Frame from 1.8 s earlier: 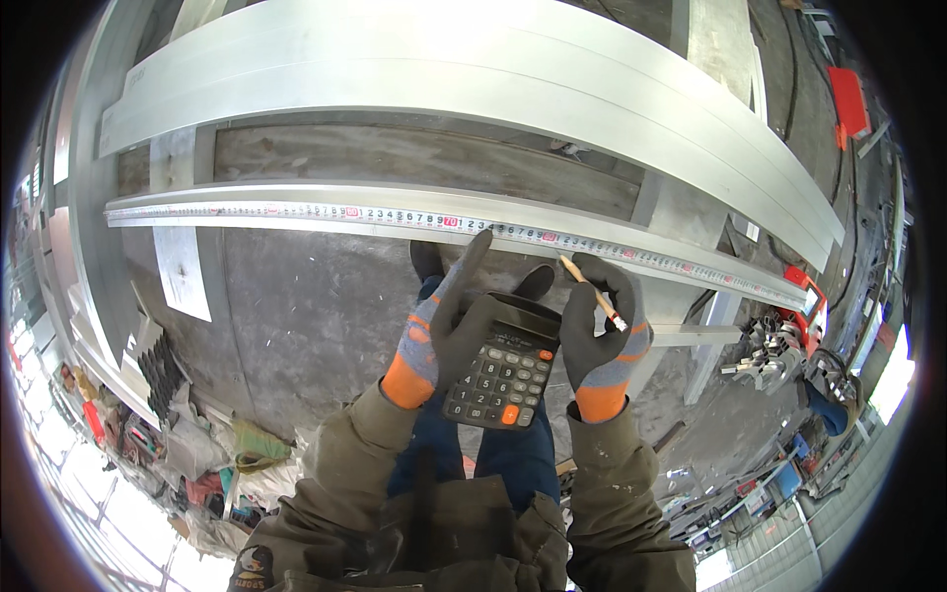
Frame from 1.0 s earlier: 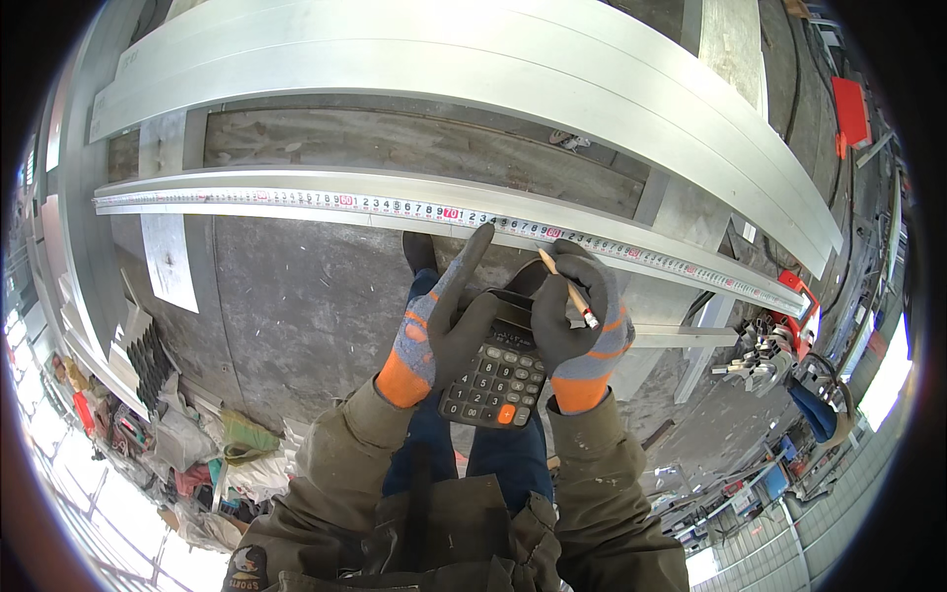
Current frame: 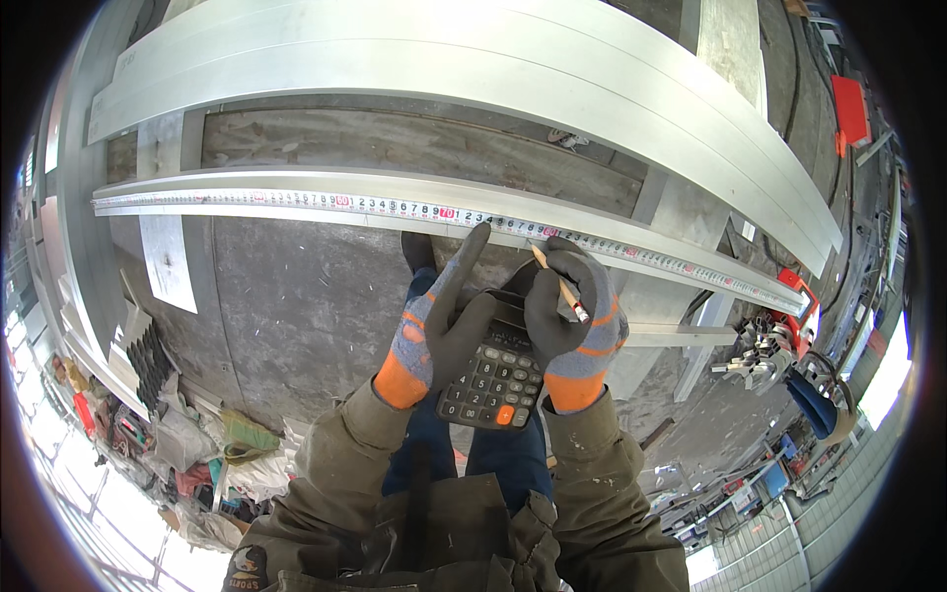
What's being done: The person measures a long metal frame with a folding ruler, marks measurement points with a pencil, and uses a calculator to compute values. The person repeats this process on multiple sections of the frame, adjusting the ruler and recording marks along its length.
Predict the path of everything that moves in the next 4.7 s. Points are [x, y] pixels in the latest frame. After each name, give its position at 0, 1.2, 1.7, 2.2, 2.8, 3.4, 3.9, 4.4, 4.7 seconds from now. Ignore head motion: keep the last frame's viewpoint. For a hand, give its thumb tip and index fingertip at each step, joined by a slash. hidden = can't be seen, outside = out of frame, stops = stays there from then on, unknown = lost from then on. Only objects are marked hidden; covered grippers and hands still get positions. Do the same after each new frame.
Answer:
wooden pencil: [559, 283] [587, 408] [590, 407] [588, 407] [588, 405] [587, 404] [589, 405] [588, 406] [603, 405]
right hand: [542, 275]/[551, 254] [563, 404]/[569, 392] [571, 401]/[570, 389] [569, 401]/[570, 391] [569, 401]/[567, 390] [570, 400]/[568, 390] [571, 400]/[569, 389] [575, 401]/[568, 393] [593, 396]/[586, 384]

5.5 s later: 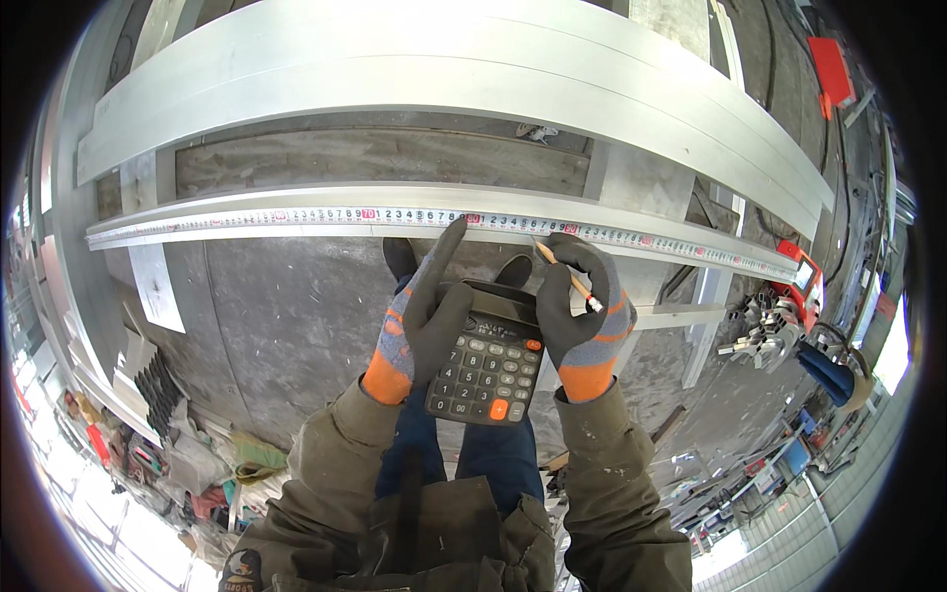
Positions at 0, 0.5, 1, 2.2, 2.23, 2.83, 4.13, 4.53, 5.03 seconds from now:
black calculator with orange keys: [488, 357] [489, 357] [488, 358] [477, 453] [479, 465] [504, 521] [447, 541] [470, 553] [500, 566]
left hand: [458, 298]/[457, 228] [459, 299]/[457, 227] [458, 297]/[456, 226] [424, 409]/[445, 392] [425, 424]/[448, 406] [423, 512]/[459, 470] [364, 544]/[385, 510] [360, 467]/[366, 409] [434, 528]/[451, 480]
right hand: [560, 268]/[563, 247] [552, 270]/[555, 251] [554, 270]/[556, 252] [608, 447]/[611, 429] [612, 447]/[614, 429] [680, 411]/[669, 395] unknown

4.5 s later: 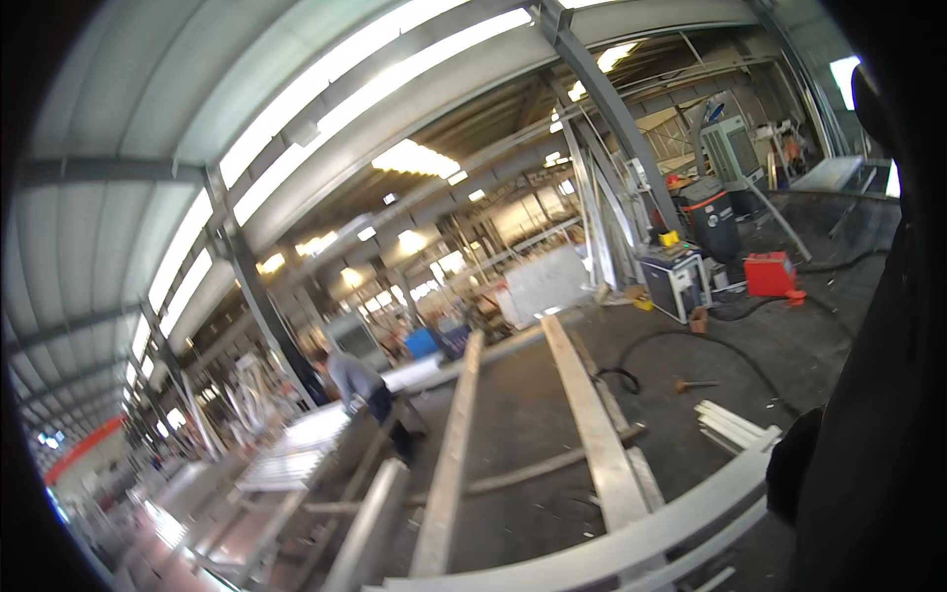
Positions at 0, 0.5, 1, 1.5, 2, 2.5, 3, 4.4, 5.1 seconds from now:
right hand: [784, 407]/[774, 376] [837, 352]/[830, 324] [888, 301]/[880, 273] [889, 334]/[883, 304] [877, 353]/[869, 320] outside outside stops

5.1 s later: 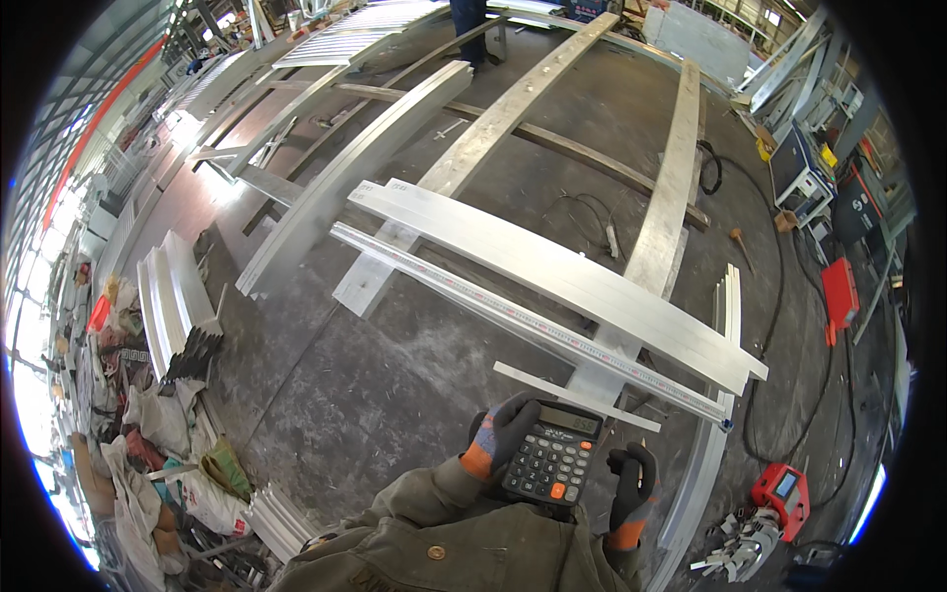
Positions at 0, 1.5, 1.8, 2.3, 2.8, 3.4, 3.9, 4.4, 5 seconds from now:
black calculator with orange keys: [552, 454] [539, 437] [525, 426] [532, 439] [574, 500] [587, 504] [592, 494] [565, 501] [599, 484]
wooden pencil: [641, 472] [585, 461] [567, 449] [573, 424] hidden hidden hidden hidden hidden
left hand: [534, 406]/[544, 403] [529, 395]/[536, 399] [515, 389]/[522, 395] [524, 395]/[531, 397] [470, 514]/[488, 514] [480, 499]/[502, 498] [509, 512]/[535, 494] [489, 497]/[518, 484] [479, 497]/[487, 504]
right hand: [633, 459]/[630, 446] [572, 458]/[569, 447] [557, 445]/[556, 437] [575, 434]/[563, 431] [603, 506]/[589, 497] [578, 509]/[592, 502] [592, 501]/[596, 492] [563, 513]/[581, 498] [627, 494]/[620, 484]

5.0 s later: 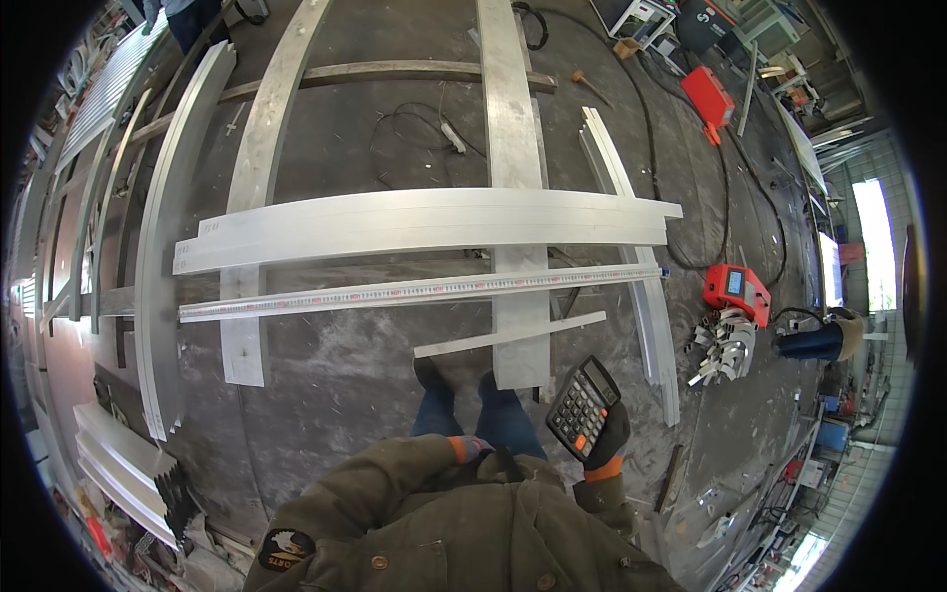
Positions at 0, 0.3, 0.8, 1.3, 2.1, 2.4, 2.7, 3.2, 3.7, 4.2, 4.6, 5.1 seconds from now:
black calculator with orange keys: [583, 410] [584, 414] [581, 387] [596, 383] [546, 404] [508, 413] [495, 403] [462, 383] [469, 386] [484, 389] [493, 388] [505, 382]
wooden pencil: hidden hidden [646, 383] [655, 373] [586, 369] [545, 383] [538, 359] [504, 291] [532, 350] [534, 398] [543, 396] [562, 390]
left hand: [479, 456]/[489, 456] [499, 453]/[505, 445] [495, 417]/[492, 410] [467, 383]/[469, 369] [507, 378]/[520, 367] [469, 392]/[486, 387] [456, 382]/[469, 378] [422, 363]/[438, 361] [429, 365]/[444, 363] [446, 368]/[462, 367] [456, 367]/[470, 369] [471, 364]/[480, 360]
right hand: [614, 407]/[602, 400] [632, 408]/[616, 397] [638, 372]/[626, 354] [650, 362]/[638, 348] [578, 372]/[569, 364] [538, 384]/[528, 380] [528, 358]/[518, 357] [501, 311]/[483, 292] [522, 365]/[514, 348] [517, 412]/[518, 389] [530, 407]/[526, 389] [549, 398]/[546, 378]

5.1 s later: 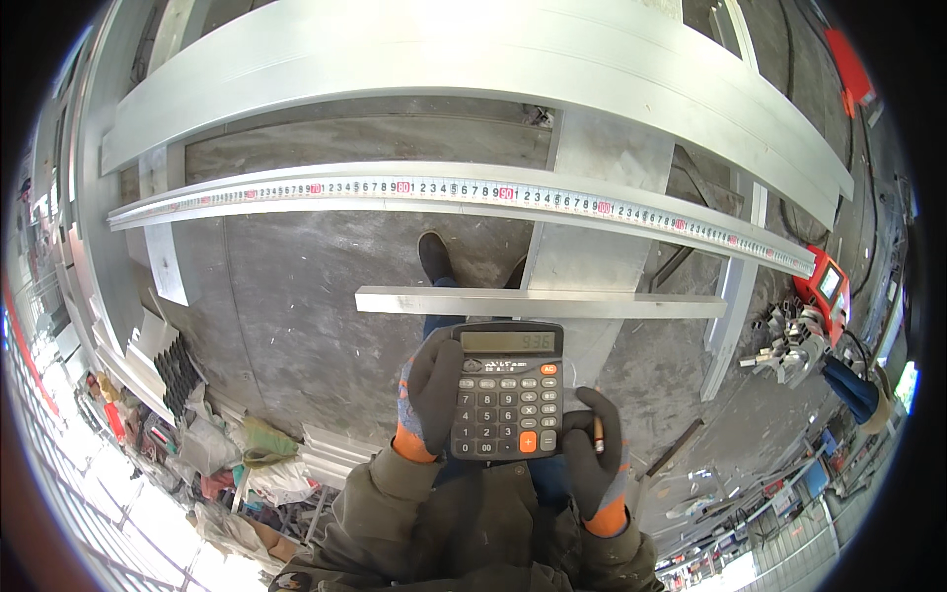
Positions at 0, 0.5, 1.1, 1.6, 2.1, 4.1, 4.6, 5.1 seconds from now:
black calculator with orange keys: [505, 392] [516, 391] [508, 349] [507, 351] [508, 353] [538, 337] stops
wooden pencil: [598, 429] [668, 357] [596, 261] [581, 264] [580, 264] [608, 394] stops
left hand: [453, 344]/[476, 330] [470, 344]/[483, 308] [488, 299]/[481, 220] [482, 304]/[483, 222] [478, 302]/[489, 243] [491, 284]/[480, 208] stops
right hand: [571, 435]/[581, 394] [671, 356]/[657, 323] [587, 256]/[583, 233] [575, 258]/[573, 235] [564, 259]/[569, 237] [591, 393]/[591, 366] [590, 392]/[591, 364] [575, 405]/[588, 365]

